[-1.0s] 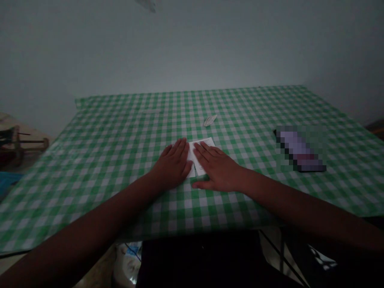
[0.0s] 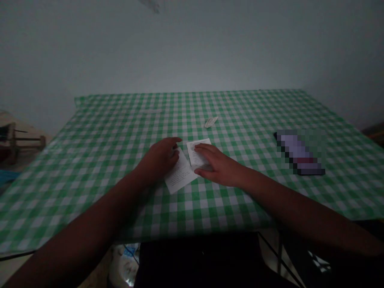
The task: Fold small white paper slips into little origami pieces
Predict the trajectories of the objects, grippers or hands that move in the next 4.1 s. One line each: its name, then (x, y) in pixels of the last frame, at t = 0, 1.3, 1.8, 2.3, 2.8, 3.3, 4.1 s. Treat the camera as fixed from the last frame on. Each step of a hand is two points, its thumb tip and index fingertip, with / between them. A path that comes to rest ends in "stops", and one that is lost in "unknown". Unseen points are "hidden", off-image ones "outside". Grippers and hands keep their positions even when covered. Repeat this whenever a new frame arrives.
white printed paper slip: (178, 171) (187, 173) (164, 144) (159, 144) stops
white printed paper slip: (200, 154) (202, 152) (206, 156) (202, 158) (199, 158) (196, 159) (205, 165)
left hand: (178, 153)/(182, 142) (192, 162)/(185, 140) (169, 160)/(173, 146) (195, 180)/(200, 166) (192, 173)/(196, 166) (187, 168)/(196, 161) (187, 176)/(202, 174)
right hand: (195, 173)/(193, 150) (211, 147)/(212, 146) (213, 151)/(212, 147) (212, 155)/(211, 156) (214, 166)/(205, 160) (212, 168)/(209, 170) (214, 158)/(210, 157)

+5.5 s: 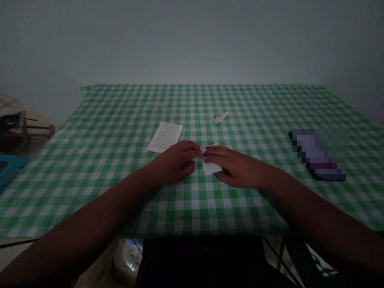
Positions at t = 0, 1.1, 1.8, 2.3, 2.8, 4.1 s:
right hand: (219, 174)/(203, 166) (215, 170)/(208, 158) (213, 172)/(203, 160) (212, 171)/(203, 159) stops

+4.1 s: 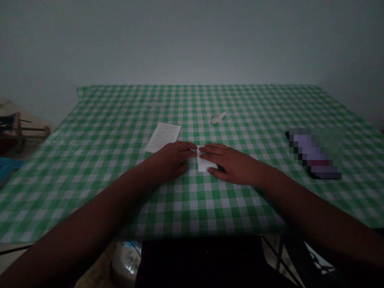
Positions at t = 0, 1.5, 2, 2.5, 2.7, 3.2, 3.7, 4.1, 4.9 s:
left hand: (185, 164)/(198, 157) (200, 164)/(201, 155) (199, 167)/(201, 155) (196, 165)/(201, 155) (196, 166)/(201, 156) (198, 165)/(201, 156) (194, 161)/(200, 154) (198, 164)/(201, 153) (198, 164)/(201, 153)

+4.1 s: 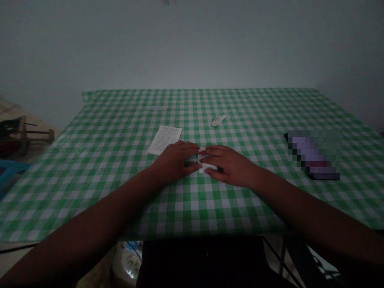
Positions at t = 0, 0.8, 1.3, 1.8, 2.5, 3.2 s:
right hand: (206, 172)/(198, 165) (205, 171)/(199, 165) (203, 171)/(199, 165) (204, 170)/(199, 164) (202, 170)/(197, 160) (202, 171)/(198, 157)

